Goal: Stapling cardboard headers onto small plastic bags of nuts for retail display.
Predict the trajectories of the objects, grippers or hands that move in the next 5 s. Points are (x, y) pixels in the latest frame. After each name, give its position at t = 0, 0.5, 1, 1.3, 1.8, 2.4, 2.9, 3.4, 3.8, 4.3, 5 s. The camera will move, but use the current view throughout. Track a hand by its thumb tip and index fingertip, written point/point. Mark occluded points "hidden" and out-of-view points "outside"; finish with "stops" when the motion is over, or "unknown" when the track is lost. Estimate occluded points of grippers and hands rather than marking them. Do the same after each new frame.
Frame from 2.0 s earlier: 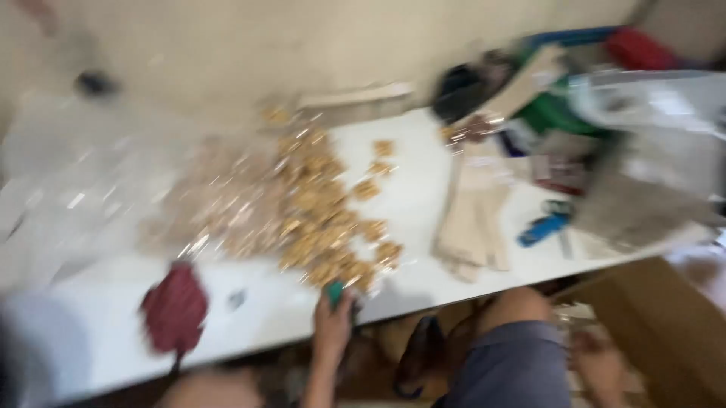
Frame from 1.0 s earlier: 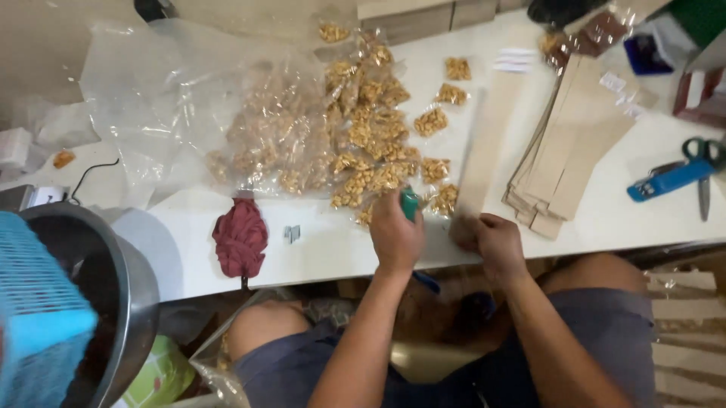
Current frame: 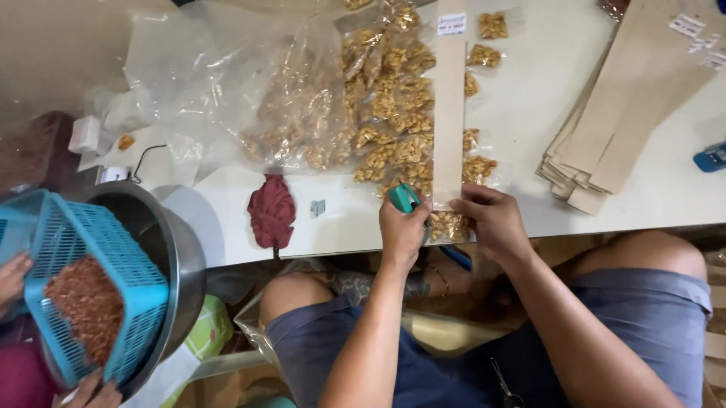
small green stapler: (405, 201) (406, 171) (409, 201) (411, 200) (407, 198) (413, 162) (406, 198) (412, 204) (403, 192) (402, 154) (421, 204)
labelled cardboard strip: (449, 113) (426, 106) (455, 141) (461, 117) (453, 120) (431, 106) (454, 125) (452, 119) (459, 120) (419, 125) (448, 129)
small bag of nuts: hidden hidden hidden hidden hidden hidden (439, 181) (451, 201) (455, 208) (437, 217) hidden
left hand: (430, 201)/(415, 192) (418, 158)/(426, 171) (438, 204)/(427, 198) (436, 215)/(424, 211) (436, 198)/(417, 195) (428, 151)/(432, 168) (432, 196)/(424, 192) (434, 211)/(428, 208) (426, 201)/(418, 199) (411, 142)/(420, 155) (434, 200)/(432, 193)
right hand: (447, 202)/(458, 188) (446, 209)/(454, 197) (468, 173)/(451, 195) (465, 192)/(464, 205) (460, 197)/(460, 200) (450, 205)/(453, 200) (481, 165)/(460, 186) (458, 196)/(460, 184) (457, 178)/(459, 184) (442, 193)/(444, 193) (449, 174)/(452, 177)

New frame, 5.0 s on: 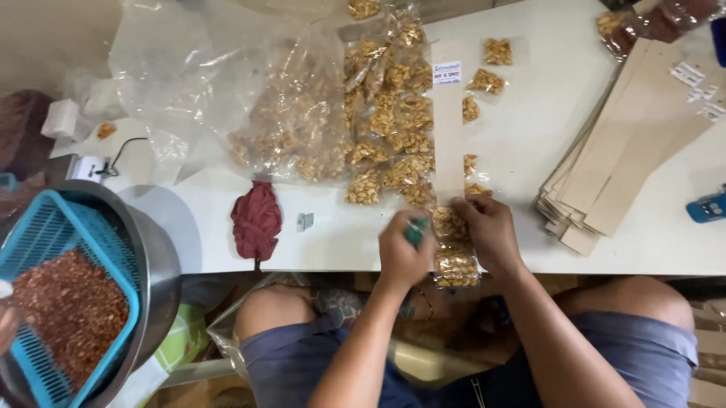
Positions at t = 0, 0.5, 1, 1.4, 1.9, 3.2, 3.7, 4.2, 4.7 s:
small green stapler: (415, 231) (405, 166) (394, 198) (388, 176) (488, 176) (474, 120) (464, 150) (473, 167) (490, 133)
labelled cardboard strip: (450, 159) (431, 149) (446, 167) (450, 171) (527, 166) (511, 159) (506, 178) (506, 178) (499, 178)
small bag of nuts: hidden hidden (430, 187) (447, 219) hidden hidden hidden hidden hidden
small bag of nuts: hidden hidden hidden hidden hidden hidden (456, 176) (496, 192) (488, 202)
left hand: (429, 228)/(428, 221) (418, 152)/(429, 164) (422, 197)/(414, 189) (412, 169)/(408, 179) (481, 174)/(480, 170) (497, 103)/(498, 120) (456, 169)/(456, 152) (499, 192)/(482, 183) (510, 106)/(506, 130)
right hand: (446, 202)/(448, 204) (443, 208)/(444, 206) (487, 179)/(461, 203) (451, 202)/(452, 205) (514, 194)/(513, 194) (508, 181)/(499, 192) (502, 189)/(503, 179) (510, 182)/(505, 187) (505, 183)/(501, 188)

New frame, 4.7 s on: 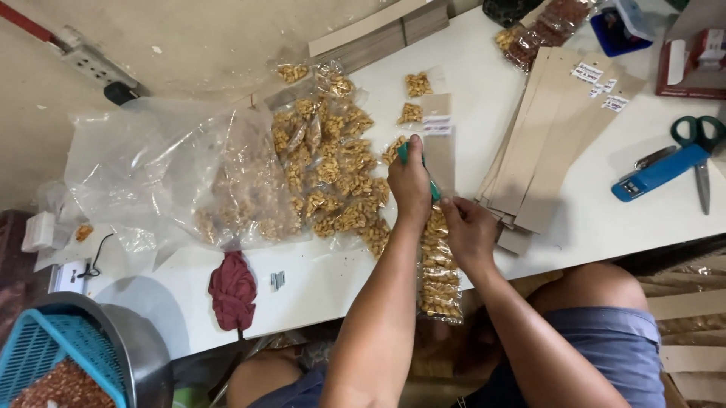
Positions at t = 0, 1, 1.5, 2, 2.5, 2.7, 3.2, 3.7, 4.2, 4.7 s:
small green stapler: (413, 164) (439, 289) (366, 208) (388, 195) (386, 139) (381, 152) (383, 190) (387, 133) (349, 163) (298, 164)
labelled cardboard strip: (440, 198) (439, 188) (429, 201) (431, 200) (428, 205) (423, 210) (424, 216) (430, 218) (426, 228) (429, 236)
small bag of nuts: hidden hidden hidden (426, 190) (425, 201) (419, 205) hidden hidden hidden hidden
left hand: (419, 139)/(429, 157) (422, 288)/(430, 276) (364, 222)/(352, 208) (413, 201)/(403, 204) (401, 117)/(416, 136) (402, 146)/(399, 160) (404, 194)/(398, 189) (399, 116)/(409, 132) (361, 182)/(348, 170) (307, 169)/(297, 160)
right hand: (445, 202)/(445, 207) (428, 186)/(446, 168) (430, 176)/(432, 173) (434, 174)/(430, 180) (430, 182)/(429, 189) (430, 190)/(429, 194) (423, 162)/(415, 174) (431, 176)/(430, 177) stops

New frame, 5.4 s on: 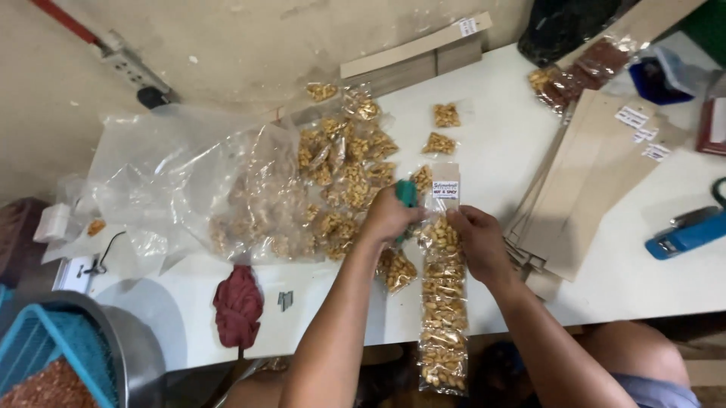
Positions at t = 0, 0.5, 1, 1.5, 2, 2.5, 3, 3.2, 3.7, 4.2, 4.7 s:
small green stapler: (406, 195) (417, 193) (408, 179) (430, 189) (337, 325) (343, 352) (365, 353) (394, 356) (382, 327) (377, 275) (377, 299)
labelled cardboard strip: (444, 275) (450, 277) (448, 279) (446, 283) (576, 294) outside outside outside hidden hidden hidden
labelled cardboard strip: hidden hidden hidden hidden hidden (601, 213) (601, 213) (601, 213) (643, 156) (407, 212) (415, 214)
small bag of nuts: (437, 232) (452, 226) (448, 232) (448, 242) hidden hidden hidden hidden hidden hidden hidden
small bag of nuts: hidden hidden hidden hidden (397, 271) (397, 271) (397, 271) (397, 271) (397, 271) (419, 277) (418, 305)
left hand: (428, 217)/(420, 204) (445, 207)/(430, 197) (430, 171)/(425, 176) (440, 161)/(443, 171) (344, 302)/(352, 309) (346, 323)/(354, 335) (375, 326)/(381, 337) (410, 371)/(407, 339) (397, 334)/(386, 322) (405, 286)/(388, 266) (401, 305)/(390, 293)
right hand: (446, 210)/(444, 214) (457, 196)/(451, 214) (448, 219)/(457, 223) (443, 220)/(446, 220) (630, 282)/(630, 306) outside outside/(681, 401) outside (609, 258)/(608, 255) (439, 253)/(431, 275) (415, 286)/(418, 273)

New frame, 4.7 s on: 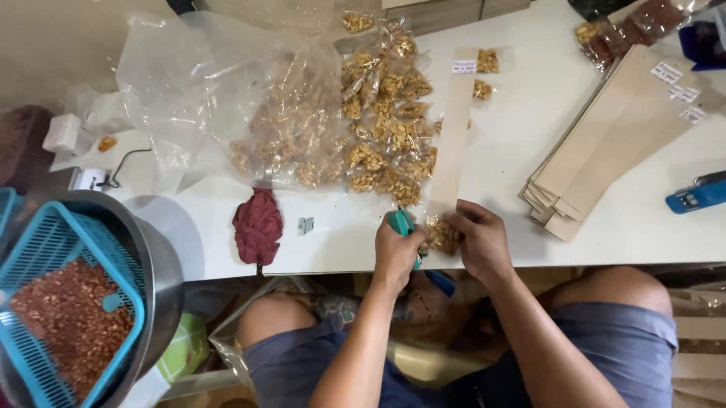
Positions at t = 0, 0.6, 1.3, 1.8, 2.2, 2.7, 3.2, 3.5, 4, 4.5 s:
small green stapler: (403, 226) (380, 218) (381, 195) (411, 198) (410, 192) (403, 183) (393, 173) (400, 178) (416, 196) (415, 169)
labelled cardboard strip: (453, 145) (427, 127) (448, 145) (438, 168) (478, 136) (469, 126) (439, 124) (422, 127) (470, 151) (453, 139)
small bag of nuts: hidden hidden hidden (428, 242) (433, 227) (443, 228) (434, 236) (428, 241) hidden hidden
small bag of nuts: hidden hidden hidden hidden hidden hidden hidden (368, 195) (451, 215) (446, 231)
left hand: (426, 232)/(415, 222) (396, 204)/(394, 209) (375, 201)/(371, 196) (417, 222)/(420, 208) (432, 218)/(417, 194) (437, 195)/(407, 168) (411, 158)/(410, 170) (410, 158)/(418, 172) (450, 218)/(435, 204) (426, 149)/(430, 163)
right hand: (442, 215)/(446, 205) (430, 221)/(438, 208) (443, 220)/(444, 212) (441, 211)/(434, 217) (461, 210)/(455, 213) (447, 202)/(442, 205) (430, 211)/(437, 210) (431, 215)/(436, 211) (463, 190)/(461, 194) (447, 210)/(444, 209)

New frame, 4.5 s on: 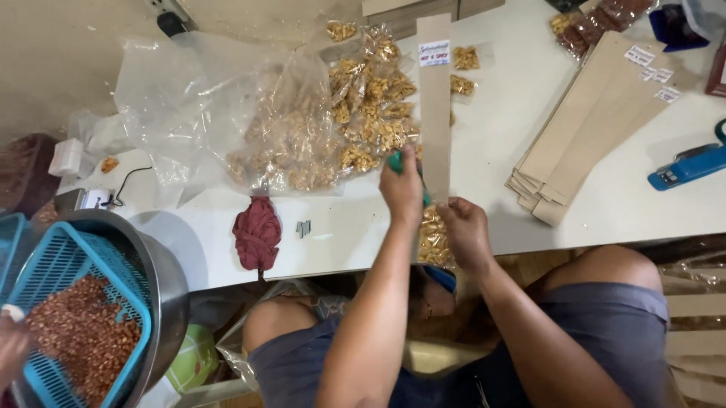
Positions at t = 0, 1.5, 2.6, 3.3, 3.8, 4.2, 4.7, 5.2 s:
small green stapler: (402, 167) (417, 166) (397, 174) (426, 164) (402, 148) (405, 153) (436, 201) (408, 143)
labelled cardboard strip: (436, 136) (452, 149) (444, 165) (451, 162) (444, 162) (444, 168) (450, 169) (445, 173)
left hand: (409, 147)/(416, 160) (441, 173)/(428, 169) (384, 178)/(403, 163) (444, 188)/(431, 155) (412, 129)/(424, 145) (427, 151)/(414, 160) (430, 195)/(440, 190) (422, 127)/(427, 141)
right hand: (435, 204)/(433, 204) (454, 194)/(455, 198) (465, 164)/(445, 179) (442, 182)/(448, 182) (448, 187)/(450, 187) (443, 191)/(445, 183) (456, 175)/(455, 180) (448, 188)/(449, 185)

